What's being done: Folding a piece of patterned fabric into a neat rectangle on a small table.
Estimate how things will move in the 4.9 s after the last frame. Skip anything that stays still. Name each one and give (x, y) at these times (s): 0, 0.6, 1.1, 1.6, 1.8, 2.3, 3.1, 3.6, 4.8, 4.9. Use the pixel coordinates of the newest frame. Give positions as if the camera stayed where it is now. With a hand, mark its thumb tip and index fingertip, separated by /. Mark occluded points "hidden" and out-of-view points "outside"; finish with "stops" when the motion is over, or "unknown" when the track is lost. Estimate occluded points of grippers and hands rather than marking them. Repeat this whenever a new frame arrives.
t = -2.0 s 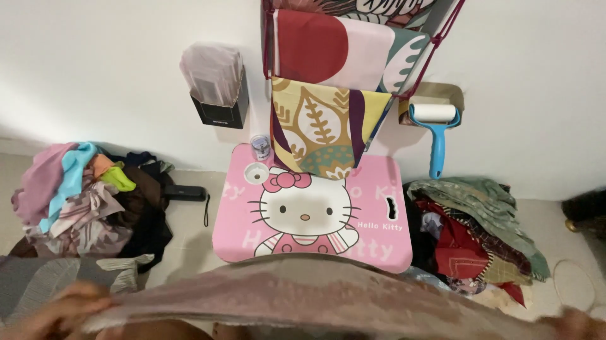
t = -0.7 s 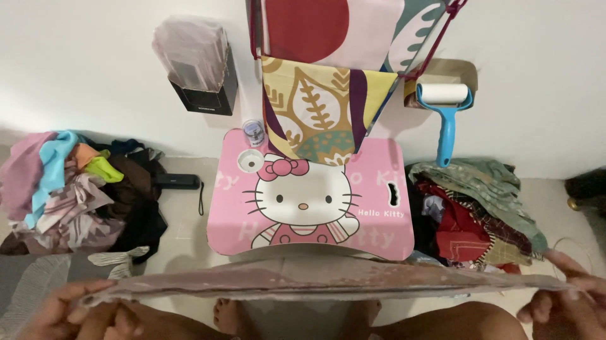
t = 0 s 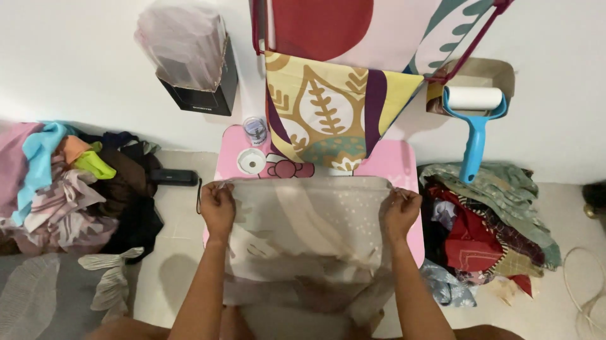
beige and mauve patterned fabric: (309, 244) (307, 232) (304, 235) (302, 239) (307, 237) (303, 236) (309, 231) (310, 229) (316, 239) (316, 239)
left hand: (223, 190)/(222, 184) (227, 174)/(228, 169) (216, 200)/(216, 197) (217, 195)/(209, 195) (237, 206)/(229, 194) (262, 204)/(248, 185) (321, 261)/(319, 239) (373, 301)/(374, 282) (358, 290)/(361, 283) (350, 281)/(354, 278)
right hand: (400, 193)/(405, 192) (390, 174)/(392, 171) (399, 205)/(403, 205) (392, 196)/(400, 193) (386, 206)/(399, 192) (353, 202)/(366, 183) (395, 283)/(398, 294) (394, 280)/(405, 285) (407, 286)/(413, 287) (410, 286)/(417, 285)

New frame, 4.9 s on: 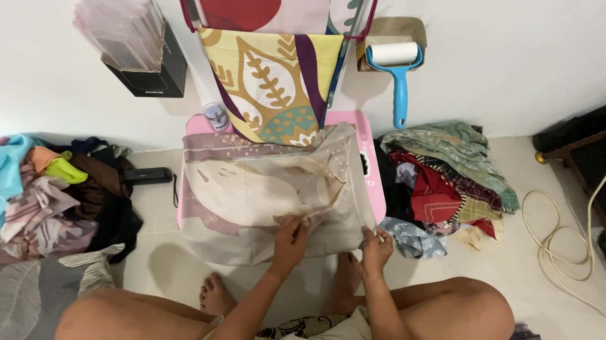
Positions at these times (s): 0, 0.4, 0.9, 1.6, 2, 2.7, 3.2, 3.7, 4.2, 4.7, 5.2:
beige and mauve patterned fabric: (275, 196) (276, 195) (273, 196) (274, 196) (275, 198) (274, 197) (271, 189) (271, 187) stops
left hand: (306, 226)/(310, 223) (296, 215)/(302, 223) (321, 236)/(325, 229) (365, 226)/(368, 213) (370, 231)/(374, 222) (371, 250)/(373, 246) (359, 260)/(364, 252) (231, 190)/(218, 176) (226, 184)/(210, 169) (215, 182)/(197, 167) (222, 175)/(205, 159)
right hand: (368, 230)/(376, 229) (347, 226)/(345, 226) (351, 221)/(353, 205) (380, 205)/(377, 198) (361, 170)/(362, 167) (365, 162)/(365, 150) (379, 168)/(379, 162) (345, 170)/(344, 157) (326, 172)/(337, 152) (323, 170)/(335, 150) (318, 166)/(329, 145)

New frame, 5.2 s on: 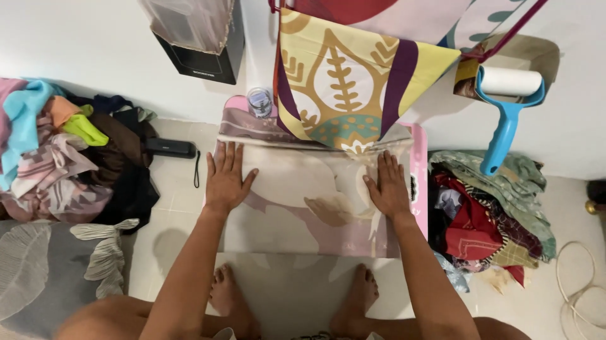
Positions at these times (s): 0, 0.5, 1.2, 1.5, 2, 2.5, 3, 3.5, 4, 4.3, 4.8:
left hand: (257, 170)/(240, 147) (270, 194)/(258, 167) (275, 199)/(261, 172) (351, 249)/(350, 220) (367, 225)/(360, 227) (372, 244)/(364, 238) (367, 234)/(363, 229) (365, 236)/(362, 231) stops
right hand: (364, 177)/(380, 154) (335, 207)/(349, 180) (410, 213)/(421, 210) (405, 236)/(411, 235) (411, 234)/(412, 236) (399, 234)/(398, 234) (412, 229)/(410, 229) (416, 225)/(405, 230) (409, 225)/(408, 225) (410, 234)/(417, 230) (403, 235)/(407, 236)

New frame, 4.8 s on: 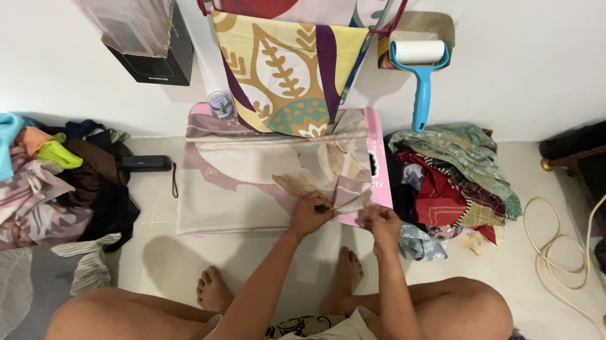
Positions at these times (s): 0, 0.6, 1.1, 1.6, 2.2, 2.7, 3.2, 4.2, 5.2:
beige and mauve patterned fabric: (275, 174) (275, 173) (275, 174) (275, 174) (275, 172) (274, 172) (280, 170) (282, 176) (278, 185)
left hand: (334, 213)/(332, 210) (334, 211)/(331, 208) (333, 215)/(331, 212) (342, 233)/(336, 220) (331, 252)/(343, 237) (258, 212)/(246, 184) (242, 213)/(225, 185) (195, 239)/(216, 222) (177, 229)/(184, 225)
right hand: (369, 206)/(373, 208) (376, 202)/(372, 203) (367, 204)/(373, 209) (380, 220)/(387, 214) (330, 207)/(327, 198) (333, 197)/(342, 175) (322, 206)/(338, 177) (366, 225)/(349, 213) (380, 218)/(373, 214)

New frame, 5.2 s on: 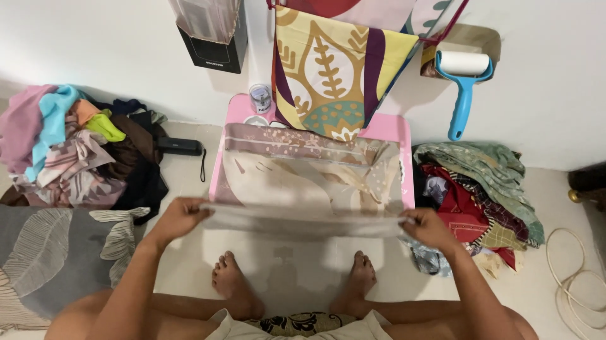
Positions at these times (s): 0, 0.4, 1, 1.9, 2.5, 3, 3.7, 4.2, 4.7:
left hand: (208, 214)/(214, 211) (220, 172)/(218, 169) (222, 164)/(222, 161) (231, 154)/(236, 146) (229, 145)/(232, 143) (229, 146)/(230, 142) (236, 153)/(235, 139) (231, 179)/(230, 171) (213, 172)/(213, 167)
right hand: (404, 228)/(397, 223) (391, 183)/(393, 175) (393, 180)/(397, 171) (309, 164)/(310, 154) (283, 163)/(296, 152) (342, 167)/(343, 156) (391, 156)/(391, 151) (381, 189)/(382, 182) (394, 190)/(394, 183)

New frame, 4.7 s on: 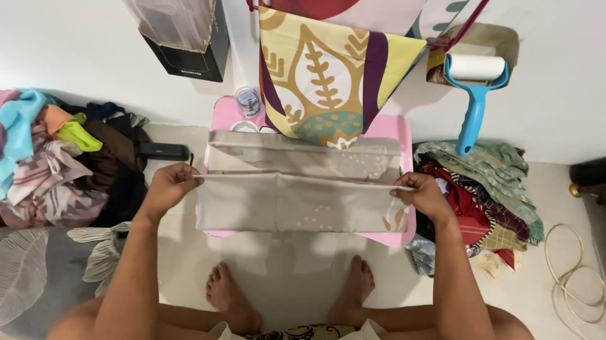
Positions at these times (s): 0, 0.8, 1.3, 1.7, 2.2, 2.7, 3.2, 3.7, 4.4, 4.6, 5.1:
left hand: (199, 182)/(199, 176) (208, 162)/(200, 147) (265, 195)/(260, 175) (213, 192)/(196, 182) (208, 198)/(201, 204) (207, 197)/(204, 201) (209, 205)/(200, 206) (199, 201)/(193, 199) (282, 189)/(274, 165) (282, 189)/(273, 165) (235, 184)/(219, 165)
right hand: (395, 194)/(396, 186) (385, 170)/(392, 163) (329, 191)/(342, 170) (380, 186)/(393, 172) (371, 172)/(375, 156) (368, 176)/(371, 168) (376, 175)/(376, 161) (384, 173)/(395, 157) (316, 196)/(324, 171) (344, 189)/(359, 165) (359, 187)/(377, 167)

